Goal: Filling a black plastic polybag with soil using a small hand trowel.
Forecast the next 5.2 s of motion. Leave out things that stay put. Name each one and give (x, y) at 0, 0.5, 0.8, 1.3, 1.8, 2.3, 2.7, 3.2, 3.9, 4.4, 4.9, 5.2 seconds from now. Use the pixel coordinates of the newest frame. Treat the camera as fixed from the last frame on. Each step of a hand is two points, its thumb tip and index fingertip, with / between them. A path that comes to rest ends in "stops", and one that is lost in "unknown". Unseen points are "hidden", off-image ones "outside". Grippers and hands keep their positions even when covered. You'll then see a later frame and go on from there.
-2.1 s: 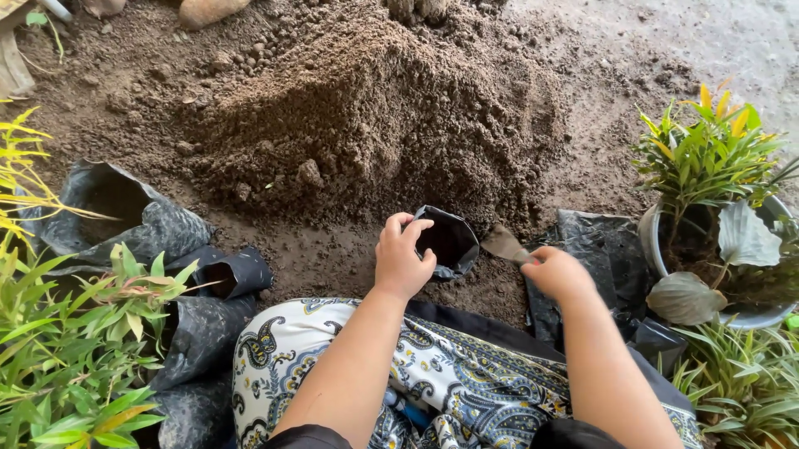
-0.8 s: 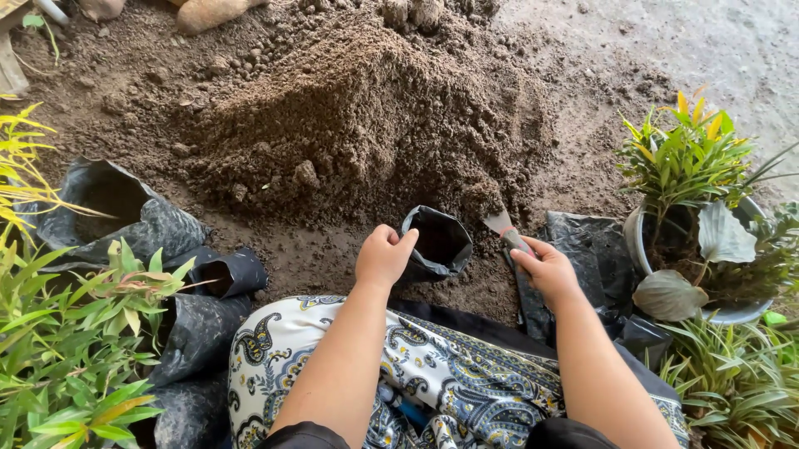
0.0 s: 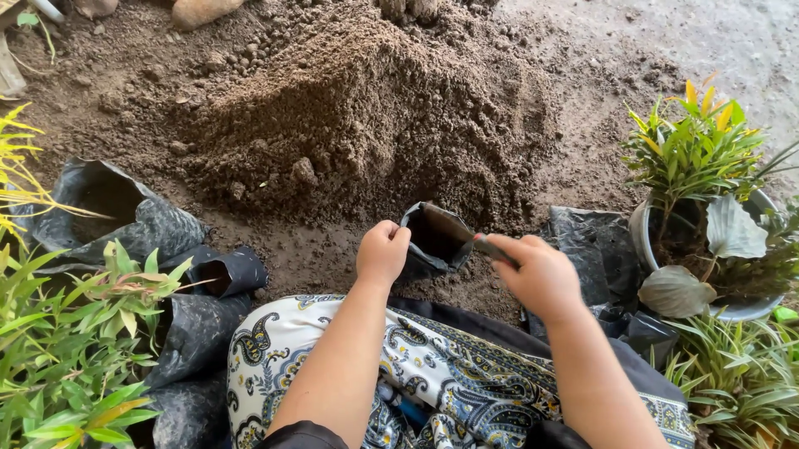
hand trowel with red and grey handle: (474, 239) (502, 210) (514, 224) (485, 233) (486, 219) (505, 212) (482, 235) (459, 206) (479, 187) (495, 189) (500, 205) (528, 225)
right hand: (497, 268)/(487, 240) (503, 239)/(510, 219) (524, 245)/(532, 236) (492, 243)/(495, 240) (488, 237)/(493, 225) (519, 240)/(523, 222) (509, 264)/(502, 236) (458, 247)/(472, 238) (473, 234)/(486, 221) (498, 219)/(508, 214) (499, 231)/(510, 221) (547, 243)/(550, 244)

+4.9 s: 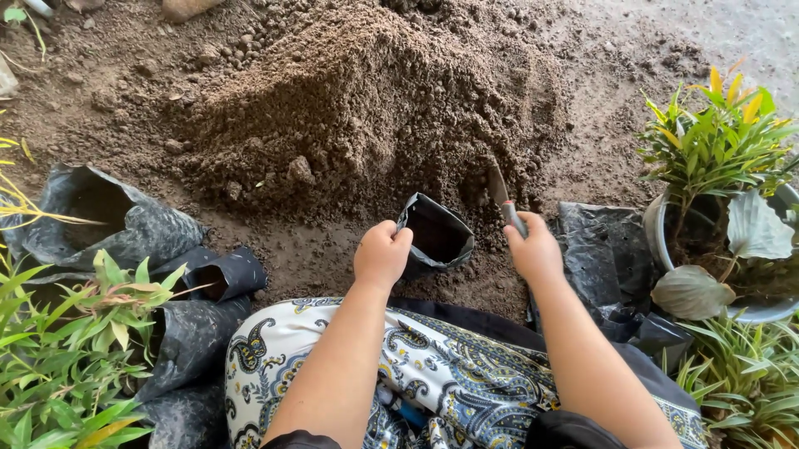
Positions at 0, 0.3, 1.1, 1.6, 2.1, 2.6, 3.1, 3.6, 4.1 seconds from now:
small black plastic polybag: (434, 233) (436, 234) (438, 234) (436, 236) (440, 242) (444, 262) (447, 317) stops
hand trowel with red and grey handle: (506, 202) (535, 223) (497, 230) (498, 225) (518, 215) (507, 211) (483, 212) stops
left hand: (405, 239)/(399, 255) (405, 238)/(400, 254) (408, 239)/(402, 256) (407, 241)/(401, 258) (412, 244)/(410, 253) (405, 259)/(399, 248) (375, 307)/(374, 296) (472, 404)/(469, 379) outside
right hand: (504, 230)/(516, 219) (555, 242)/(558, 243) (506, 240)/(507, 241) (506, 236)/(505, 235) (537, 245)/(537, 238) (525, 276)/(536, 261) (591, 353)/(613, 324) (608, 427)/(623, 394) (711, 444)/(708, 401)

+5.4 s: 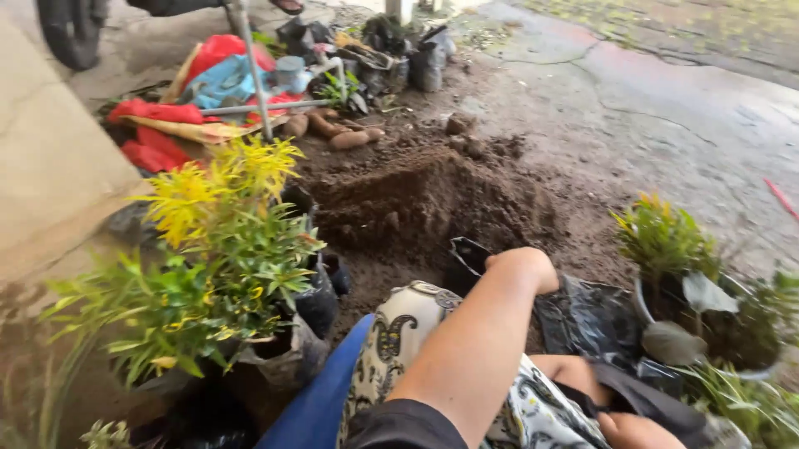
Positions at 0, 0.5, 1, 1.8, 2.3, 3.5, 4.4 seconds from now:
small black plastic polybag: (469, 262) (450, 252) (463, 271) (465, 269) (462, 269) (464, 267) (469, 263)
left hand: (543, 285)/(526, 296) (475, 257)/(456, 250) (449, 265)/(438, 254) (455, 265)/(453, 269) (448, 268)/(440, 267) (451, 268)/(447, 267) (448, 260)/(446, 260)
right hand: (605, 419)/(606, 433) (565, 350)/(574, 357) (478, 288)/(483, 291) (494, 267)/(500, 263) (497, 310)/(510, 308) (518, 290)/(526, 299) (494, 262)/(495, 265)

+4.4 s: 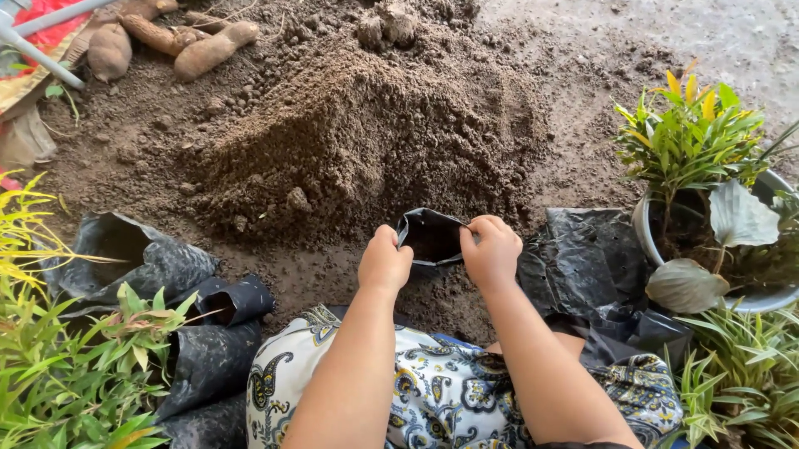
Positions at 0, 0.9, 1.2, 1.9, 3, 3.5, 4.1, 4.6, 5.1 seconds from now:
hand trowel with red and grey handle: hidden (492, 266) (492, 266) (492, 266) (492, 266) (492, 266) (492, 266) (491, 254) (472, 245)
left hand: (400, 251)/(397, 247) (406, 243)/(390, 238) (411, 243)/(396, 239) (411, 245)/(397, 240) (430, 253)/(417, 243) (397, 255)/(388, 246) (401, 250)/(392, 244) stops
right hand: (466, 230)/(468, 234) (519, 275)/(520, 266) (590, 368)/(586, 352) (556, 292)/(556, 285) (587, 302)/(583, 292) (440, 370)/(443, 370) (484, 302)/(484, 300) (502, 274)/(520, 268) (472, 265)/(480, 248)

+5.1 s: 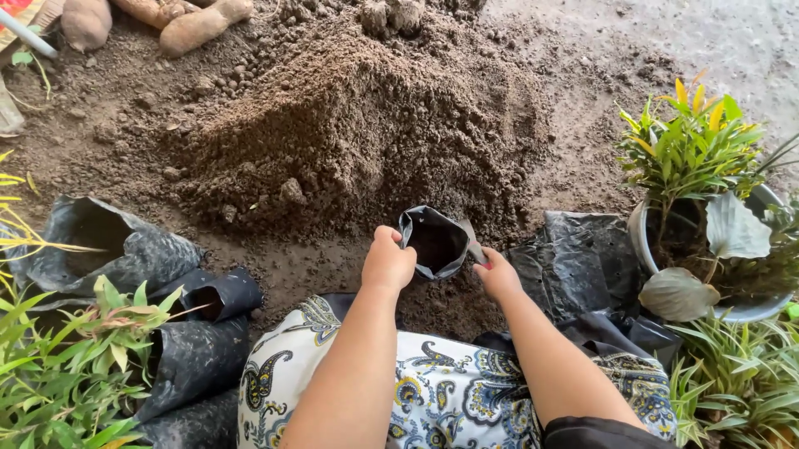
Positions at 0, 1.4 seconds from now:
hand trowel with red and grey handle: (476, 248) (529, 201)
right hand: (474, 268)/(482, 251) (536, 238)/(544, 210)

